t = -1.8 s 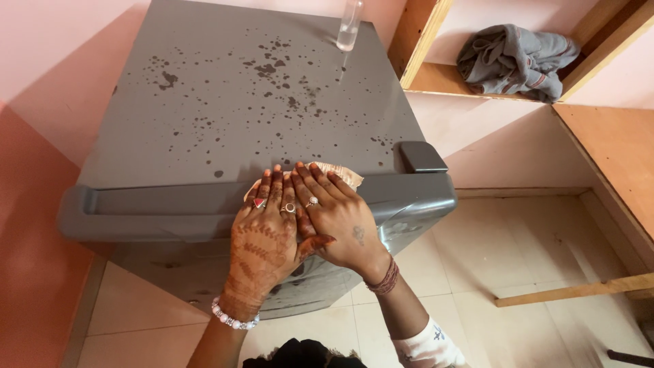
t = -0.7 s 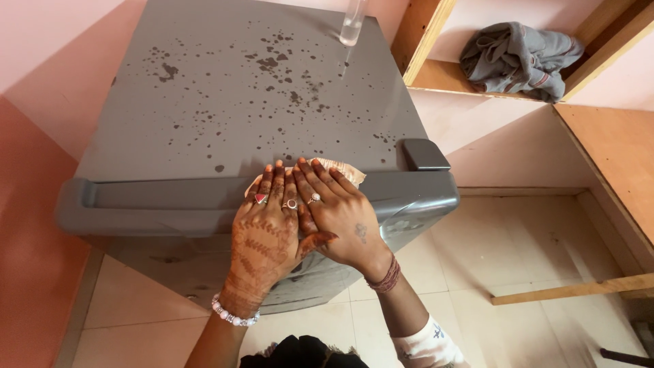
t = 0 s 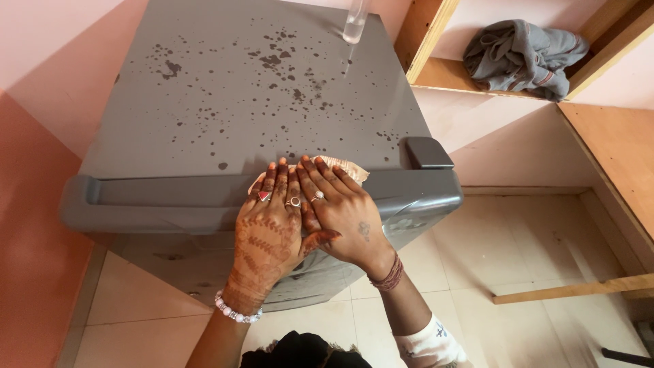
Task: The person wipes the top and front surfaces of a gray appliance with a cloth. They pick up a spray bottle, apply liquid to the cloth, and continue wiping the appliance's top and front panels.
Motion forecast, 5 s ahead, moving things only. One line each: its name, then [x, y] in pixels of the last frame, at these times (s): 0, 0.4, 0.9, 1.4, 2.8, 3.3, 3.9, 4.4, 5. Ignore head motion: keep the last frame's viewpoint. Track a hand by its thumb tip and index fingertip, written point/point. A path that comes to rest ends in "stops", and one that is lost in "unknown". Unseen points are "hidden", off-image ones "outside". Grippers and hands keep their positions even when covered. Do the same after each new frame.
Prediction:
cream cloth: [310, 175] [310, 175] [309, 176] [335, 178] [264, 185] [308, 192] [399, 183] [415, 194] [415, 160]
left hand: [338, 236]/[291, 169] [339, 236]/[291, 168] [338, 235]/[292, 168] [368, 241]/[319, 173] [293, 243]/[243, 182] [348, 251]/[293, 186] [431, 243]/[388, 173] [439, 260]/[404, 187] [452, 183]/[412, 145]
right hand: [305, 207]/[299, 169] [304, 208]/[298, 168] [305, 208]/[299, 168] [332, 213]/[327, 171] [255, 218]/[252, 178] [306, 222]/[302, 185] [398, 210]/[396, 174] [411, 224]/[412, 187] [422, 181]/[417, 149]

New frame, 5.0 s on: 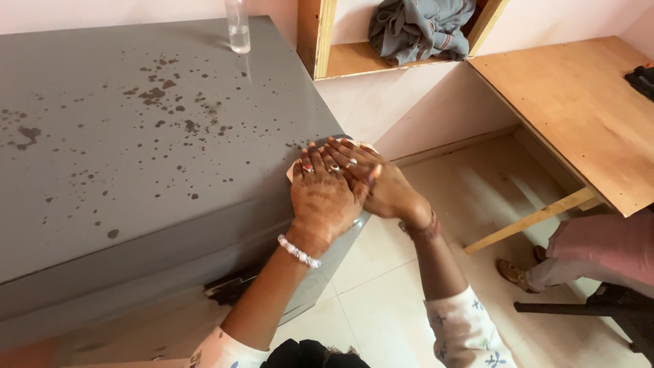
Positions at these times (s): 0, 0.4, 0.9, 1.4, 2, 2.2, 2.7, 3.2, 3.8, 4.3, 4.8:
cream cloth: [331, 159] [323, 152] [343, 177] [326, 153] [339, 174] [339, 188] [276, 190] [166, 232] [311, 203] [265, 216] [94, 278]
left hand: [371, 174]/[326, 145] [352, 160]/[334, 133] [371, 215]/[338, 169] [361, 157]/[328, 139] [362, 215]/[335, 171] [369, 242]/[331, 189] [323, 261]/[271, 191] [215, 305]/[144, 253] [328, 238]/[307, 210] [251, 262]/[248, 223] [80, 329]/[63, 288]
right hand: [342, 179]/[329, 148] [330, 163]/[319, 135] [347, 204]/[343, 167] [337, 166]/[325, 137] [347, 203]/[340, 165] [340, 225]/[338, 182] [278, 224]/[265, 182] [165, 278]/[147, 230] [327, 233]/[303, 198] [269, 260]/[255, 211] [101, 320]/[85, 259]

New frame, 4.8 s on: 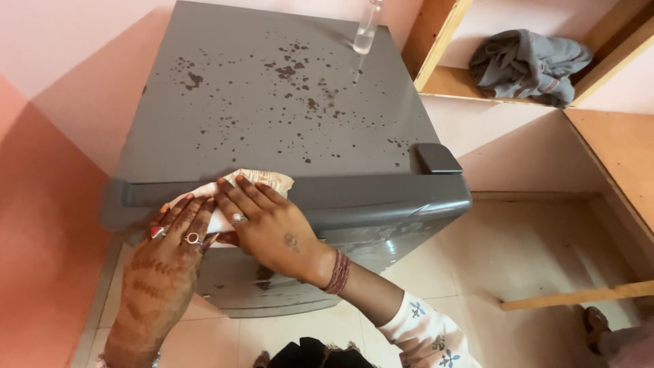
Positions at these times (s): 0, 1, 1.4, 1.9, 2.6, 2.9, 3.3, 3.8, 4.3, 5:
cream cloth: [225, 204] [294, 201] [212, 212] [290, 198] [360, 199] [342, 199] [331, 178] [344, 152] [335, 157] [336, 151]
left hand: [207, 240]/[205, 205] [285, 229]/[275, 188] [194, 239]/[194, 204] [284, 225]/[278, 190] [352, 239]/[353, 186] [325, 238]/[336, 185] [328, 198]/[323, 155] [347, 167]/[343, 149] [362, 69]/[344, 53] [388, 25]/outside
right hand: [222, 238]/[222, 188] [294, 234]/[292, 183] [213, 243]/[209, 197] [286, 232]/[289, 184] [358, 226]/[362, 182] [341, 232]/[348, 183] [334, 196]/[331, 156] [345, 168]/[348, 135] [343, 166]/[343, 134] [342, 160]/[343, 128]

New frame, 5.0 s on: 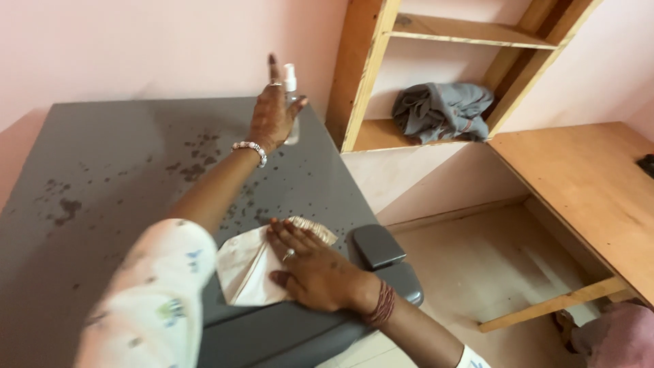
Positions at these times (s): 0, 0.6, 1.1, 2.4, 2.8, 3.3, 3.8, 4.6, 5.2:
cream cloth: [268, 261] [256, 263] [234, 255] [164, 267] [102, 302] [237, 260] [269, 256] [86, 288] [286, 298]
clear spray bottle with white nozzle: [291, 108] [107, 349] [51, 365] hidden outside outside [216, 367] outside outside
left hand: [307, 100]/[270, 54] [167, 306]/[107, 230] [116, 320]/[88, 261] outside outside outside/[213, 328] [258, 349]/[239, 325] outside outside/[265, 362]
right hand: [276, 273]/[273, 228] [249, 296]/[227, 256] [207, 290]/[196, 246] [123, 311]/[115, 261] [71, 357]/[59, 308] [232, 290]/[207, 261] [275, 282]/[225, 261] [79, 332]/[25, 302] [307, 342]/[265, 299]

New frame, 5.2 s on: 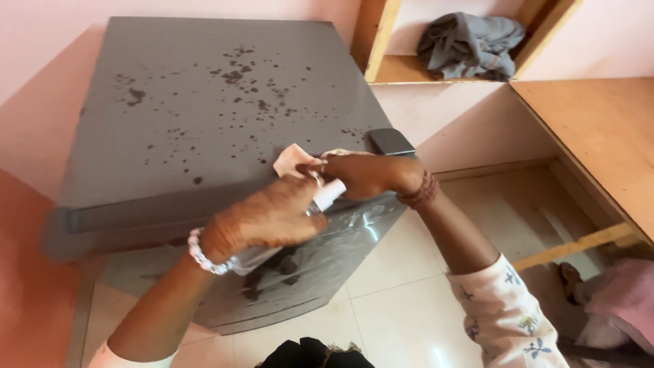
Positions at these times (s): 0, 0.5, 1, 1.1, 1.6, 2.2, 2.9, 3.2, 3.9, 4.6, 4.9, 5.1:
cream cloth: [317, 166] [294, 177] [177, 181] [167, 181] [213, 181] [357, 162] [256, 188] [146, 205] [258, 193] [258, 196] [231, 201] [228, 200]
clear spray bottle with white nozzle: [284, 230] [253, 260] [102, 283] [92, 280] [163, 270] [328, 228] [222, 292] [116, 319] [224, 286] [217, 294] [191, 295] [194, 293]
left hand: [310, 219]/[301, 205] [283, 246]/[265, 243] [146, 255]/[140, 211] [135, 255]/[121, 215] [197, 250]/[194, 229] [355, 219]/[342, 201] [255, 277]/[244, 235] [151, 295]/[124, 254] [258, 273]/[252, 236] [252, 280]/[241, 230] [227, 284]/[217, 236] [227, 282]/[216, 235]
right hand: [331, 199]/[300, 166] [298, 209]/[262, 192] [164, 214]/[124, 202] [154, 214]/[115, 199] [218, 210]/[173, 196] [351, 183]/[325, 163] [243, 226]/[225, 196] [132, 251]/[108, 219] [251, 235]/[235, 203] [252, 246]/[228, 205] [232, 246]/[199, 214] [231, 242]/[200, 212]

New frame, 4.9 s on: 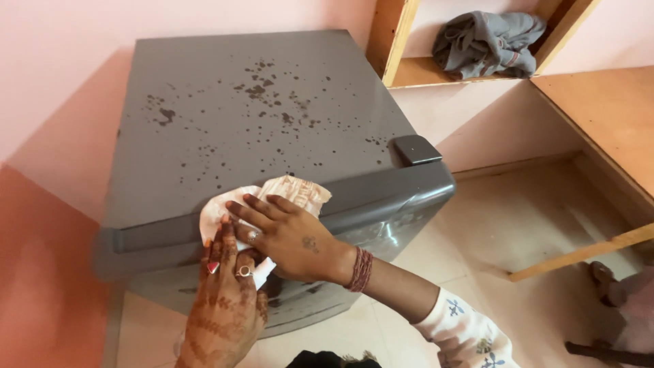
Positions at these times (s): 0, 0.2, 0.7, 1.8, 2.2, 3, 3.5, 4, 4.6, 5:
cream cloth: [262, 210] [258, 209] [318, 201] [365, 188] [321, 197] [344, 198] [310, 201] [168, 231] [180, 231] [268, 215]
clear spray bottle with white nozzle: [227, 305] [229, 302] [287, 283] [330, 272] [289, 280] [318, 266] [281, 284] [133, 323] [154, 321] [245, 300]
left hand: [260, 293]/[249, 245] [260, 290]/[248, 243] [315, 272]/[310, 232] [359, 253]/[350, 221] [315, 266]/[305, 224] [351, 251]/[340, 218] [308, 262]/[298, 223] [155, 295]/[129, 255] [184, 290]/[176, 257] [270, 278]/[255, 243]
right hand: [264, 254]/[232, 224] [263, 250]/[232, 222] [324, 240]/[297, 204] [360, 227]/[340, 192] [326, 238]/[296, 199] [365, 244]/[343, 179] [321, 255]/[294, 198] [169, 282]/[153, 213] [185, 271]/[171, 228] [278, 249]/[259, 216]

